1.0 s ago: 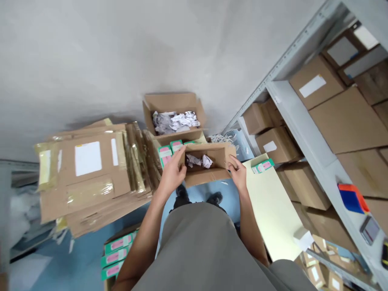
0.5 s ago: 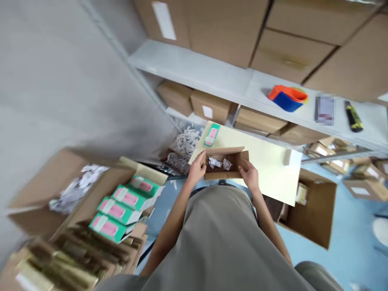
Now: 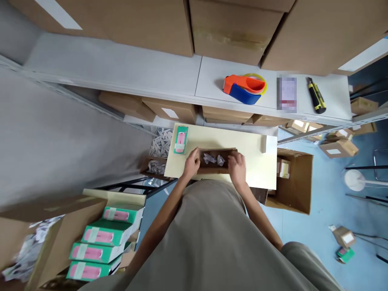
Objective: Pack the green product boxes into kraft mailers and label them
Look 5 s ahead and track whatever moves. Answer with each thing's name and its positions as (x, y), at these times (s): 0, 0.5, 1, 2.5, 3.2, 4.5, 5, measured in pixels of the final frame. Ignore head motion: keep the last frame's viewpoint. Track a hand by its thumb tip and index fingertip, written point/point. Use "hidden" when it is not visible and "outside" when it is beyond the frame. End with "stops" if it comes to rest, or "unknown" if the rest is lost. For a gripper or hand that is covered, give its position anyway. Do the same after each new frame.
green product box: (181, 139) (182, 138) (181, 144) (215, 156) (215, 158) (215, 154) hidden
left hand: (199, 159)/(199, 147) (187, 146)/(175, 140) (185, 158)/(178, 154) (201, 162)/(204, 152) (203, 165)/(190, 151) (209, 163)/(194, 144) (200, 158)/(202, 155)
right hand: (230, 161)/(226, 157) (216, 161)/(218, 160) unknown

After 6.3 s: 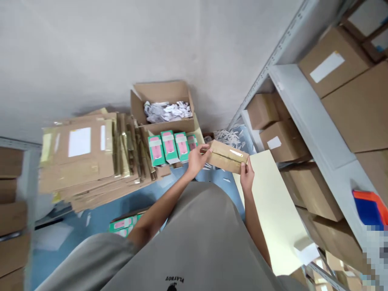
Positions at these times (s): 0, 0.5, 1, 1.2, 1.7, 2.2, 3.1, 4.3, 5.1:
small kraft mailer box: (227, 157) (188, 139) (161, 144) (161, 145) (164, 145) (165, 145) (161, 145) stops
crumpled white paper piece: hidden hidden hidden hidden hidden hidden hidden (180, 110) (167, 99)
left hand: (211, 149)/(210, 147) (167, 137)/(167, 141) (148, 160)/(146, 144) (155, 162)/(143, 139) (164, 161)/(151, 133) (163, 163)/(153, 136) (160, 160)/(150, 147) (160, 161)/(151, 140) (155, 160)/(146, 141)
right hand: (243, 163)/(248, 157) (205, 143)/(211, 138) (174, 139)/(182, 126) (174, 139)/(180, 126) (173, 114)/(173, 108) (178, 120)/(178, 117) (178, 118)/(177, 115) (184, 114)/(184, 111) (171, 97)/(173, 98)

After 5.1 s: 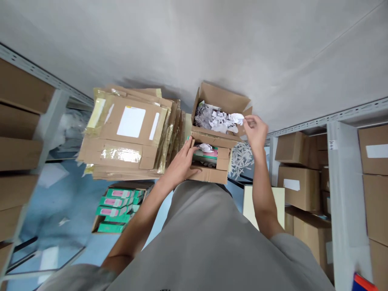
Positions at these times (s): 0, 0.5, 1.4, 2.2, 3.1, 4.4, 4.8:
small kraft mailer box: (210, 158) (210, 158) (230, 168) (284, 247) (280, 247) stops
green product box: (208, 155) (208, 155) (236, 163) (287, 248) hidden (290, 252) (290, 252)
crumpled white paper piece: (205, 148) (205, 148) (224, 155) (281, 235) (280, 237) (279, 236) (279, 233)
crumpled white paper piece: (236, 119) (206, 153) (225, 161) (279, 238) (278, 239) hidden hidden
left hand: (199, 170)/(199, 150) (200, 170)/(200, 150) (215, 169)/(213, 147) (272, 228)/(277, 218) (266, 245)/(280, 239) (262, 240)/(275, 239) (263, 241)/(276, 238)
right hand: (243, 120)/(241, 119) (215, 155)/(213, 153) (247, 173)/(236, 169) (286, 263)/(276, 250) (269, 238)/(269, 232) (275, 247)/(271, 238) (274, 239)/(271, 231)

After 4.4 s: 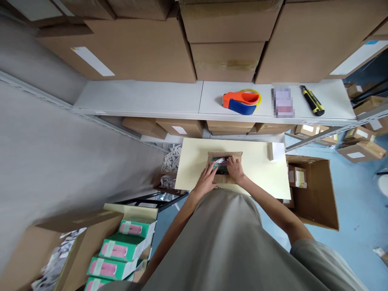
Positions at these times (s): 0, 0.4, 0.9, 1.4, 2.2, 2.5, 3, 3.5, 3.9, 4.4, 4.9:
orange and blue tape dispenser: (242, 101) (242, 101) (242, 101) (242, 101) (242, 101) (240, 103) (239, 116) (226, 164) (223, 176) (224, 178) (224, 179)
left hand: (219, 185)/(220, 167) (219, 184)/(219, 167) (219, 184)/(223, 169) (214, 168)/(213, 153) (211, 166)/(212, 164) (218, 127)/(220, 123) (218, 148)/(219, 149) (222, 175)/(221, 174) (216, 168)/(215, 166) (215, 174)/(215, 170) (214, 183)/(216, 173)
right hand: (228, 166)/(226, 164) (221, 167)/(218, 165) (228, 167)/(226, 165) (240, 167)/(240, 153) (237, 165)/(234, 164) (238, 114)/(241, 102) (233, 127)/(238, 123) (222, 170)/(225, 170) (222, 183)/(225, 179) (225, 188)/(229, 182) (226, 192)/(229, 185)

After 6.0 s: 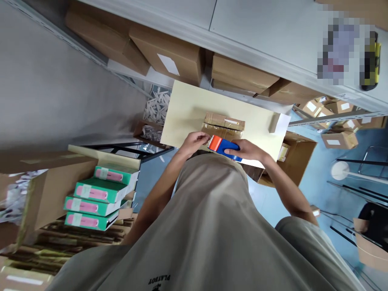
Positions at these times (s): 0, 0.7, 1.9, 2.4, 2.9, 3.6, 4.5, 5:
small kraft mailer box: (223, 127) (223, 127) (223, 130) (222, 131) (222, 130) (232, 132) (220, 130) (219, 130)
orange and blue tape dispenser: (225, 148) (235, 129) (257, 135) (259, 138) (261, 135) (263, 130) (256, 131) (255, 144)
left hand: (213, 138)/(210, 140) (199, 119)/(196, 122) (207, 122)/(205, 121) (207, 122)/(204, 120) (208, 120)/(204, 119) (241, 116)/(240, 116) (206, 124)/(201, 118) (202, 130)/(202, 128)
right hand: (223, 152)/(230, 153) (229, 132)/(237, 135) (250, 140)/(259, 143) (248, 143)/(259, 144) unknown

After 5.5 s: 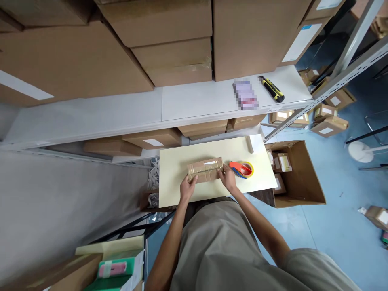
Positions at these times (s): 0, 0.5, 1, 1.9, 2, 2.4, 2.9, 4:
small kraft mailer box: (204, 170) (198, 176) stops
orange and blue tape dispenser: (241, 169) (241, 169) (242, 184) (243, 223) (246, 224) (248, 222) (250, 209) (240, 175)
left hand: (196, 177)/(194, 177) (191, 192)/(191, 190) (206, 198)/(205, 194) (236, 221)/(227, 209) (240, 226)/(232, 215) (236, 219)/(235, 213) (235, 207)/(235, 206) (207, 186)/(208, 189)
right hand: (218, 168)/(219, 167) (219, 186)/(216, 179) unknown

